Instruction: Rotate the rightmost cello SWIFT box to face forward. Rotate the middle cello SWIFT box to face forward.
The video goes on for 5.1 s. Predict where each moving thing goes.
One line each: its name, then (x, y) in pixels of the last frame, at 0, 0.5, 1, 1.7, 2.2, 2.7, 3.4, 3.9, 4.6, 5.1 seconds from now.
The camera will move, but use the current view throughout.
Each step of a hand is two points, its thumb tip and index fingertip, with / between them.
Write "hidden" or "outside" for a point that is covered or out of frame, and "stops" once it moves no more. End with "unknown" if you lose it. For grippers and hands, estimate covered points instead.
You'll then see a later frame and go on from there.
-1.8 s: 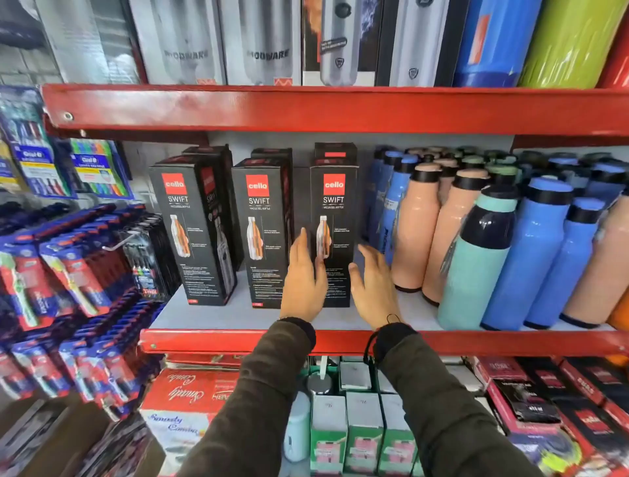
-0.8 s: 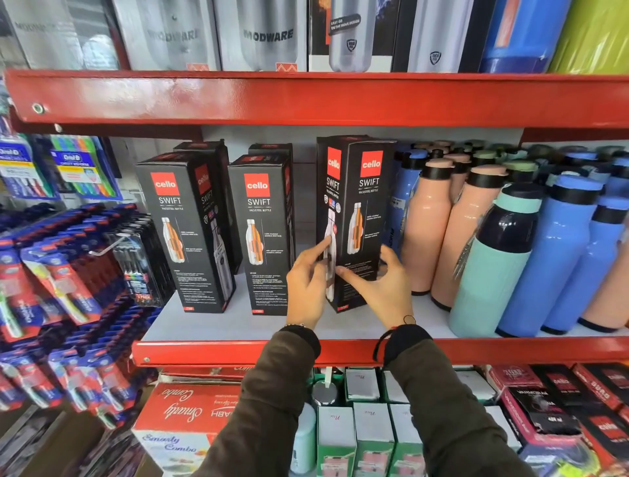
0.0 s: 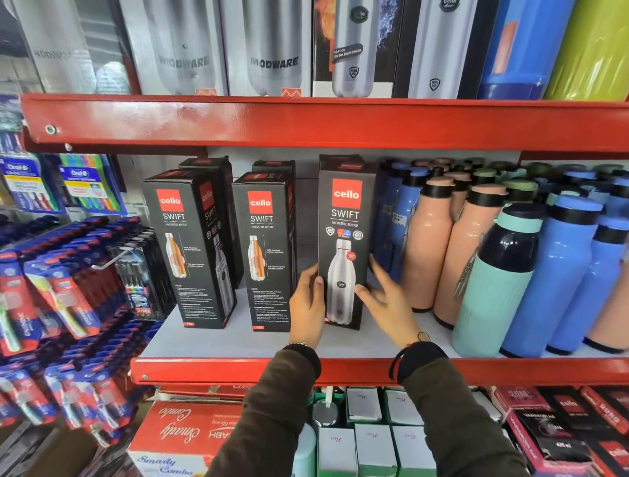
left hand: (319, 279)/(322, 268) (320, 287)/(319, 273) (318, 288)/(315, 275) (250, 292)/(235, 267) (236, 273)/(252, 269) (232, 275)/(237, 263) (242, 286)/(244, 272) (244, 283)/(243, 270) (205, 291)/(205, 273) (167, 284)/(180, 274)
right hand: (355, 288)/(368, 253) (356, 290)/(360, 262) (357, 293)/(361, 284) (309, 295)/(309, 280) (266, 290)/(286, 275) (253, 293)/(292, 266) (277, 292)/(289, 258) (281, 288)/(291, 261) (250, 291)/(253, 283) (206, 287)/(216, 273)

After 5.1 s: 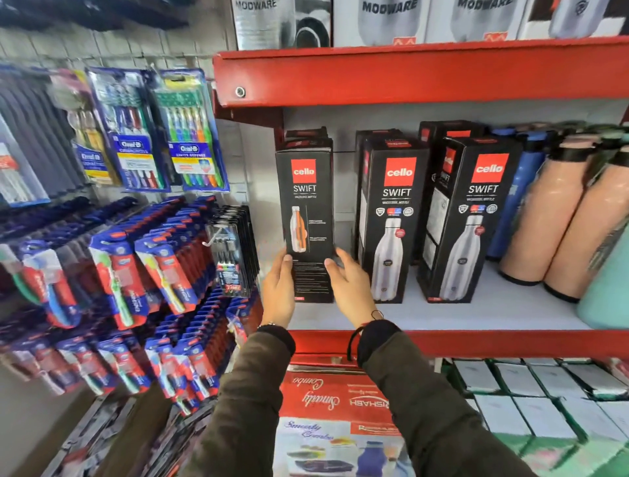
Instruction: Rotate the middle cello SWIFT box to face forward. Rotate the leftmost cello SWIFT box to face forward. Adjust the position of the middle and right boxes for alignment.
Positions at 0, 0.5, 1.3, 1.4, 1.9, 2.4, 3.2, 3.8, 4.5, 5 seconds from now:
black cello SWIFT bottle box: (391, 220) (391, 220) (391, 220) (391, 220) (391, 220) (391, 220) (391, 220) (391, 220) (388, 226) (394, 237)
black cello SWIFT bottle box: (307, 220) (313, 218) (297, 222) (301, 222) (313, 222) (308, 230) (305, 239) stops
left hand: (287, 258)/(291, 249) (269, 252)/(289, 248) (282, 263)/(283, 253) (284, 261)/(284, 249) (292, 256)/(293, 245) (287, 267)/(290, 257) (284, 287)/(285, 276) (383, 264)/(372, 235) (366, 255)/(362, 249) (372, 274)/(368, 267)
right hand: (328, 261)/(330, 247) (296, 264)/(323, 243) (318, 267)/(325, 233) (321, 267)/(326, 234) (329, 258)/(334, 234) (327, 267)/(329, 245) (333, 287)/(336, 269) (417, 263)/(419, 246) (411, 270)/(411, 255) (424, 291)/(420, 271)

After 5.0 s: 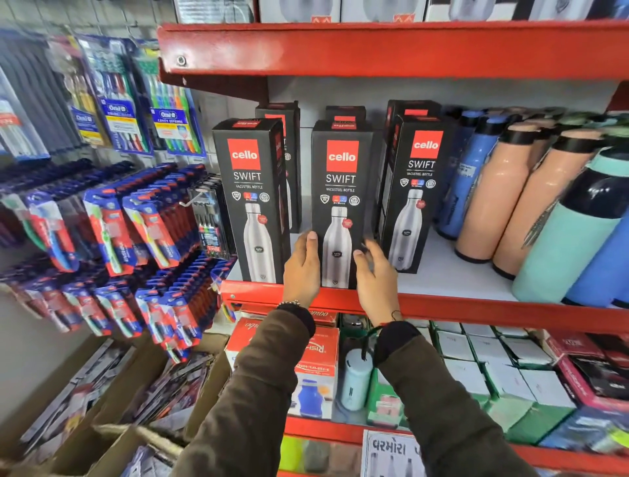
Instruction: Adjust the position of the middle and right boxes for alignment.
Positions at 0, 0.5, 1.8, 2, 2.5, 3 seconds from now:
black cello SWIFT bottle box: (413, 195) (413, 195) (410, 196) (411, 197) (422, 212) (425, 214)
left hand: (311, 234)/(315, 230) (314, 235)/(320, 231) (385, 231)/(375, 224) (387, 232)/(379, 228) (391, 251)/(391, 247) (393, 259)/(390, 253)
right hand: (358, 253)/(360, 237) (362, 253)/(364, 238) (420, 230)/(424, 222) (423, 234)/(425, 224) (437, 254)/(436, 239) (445, 260)/(441, 245)

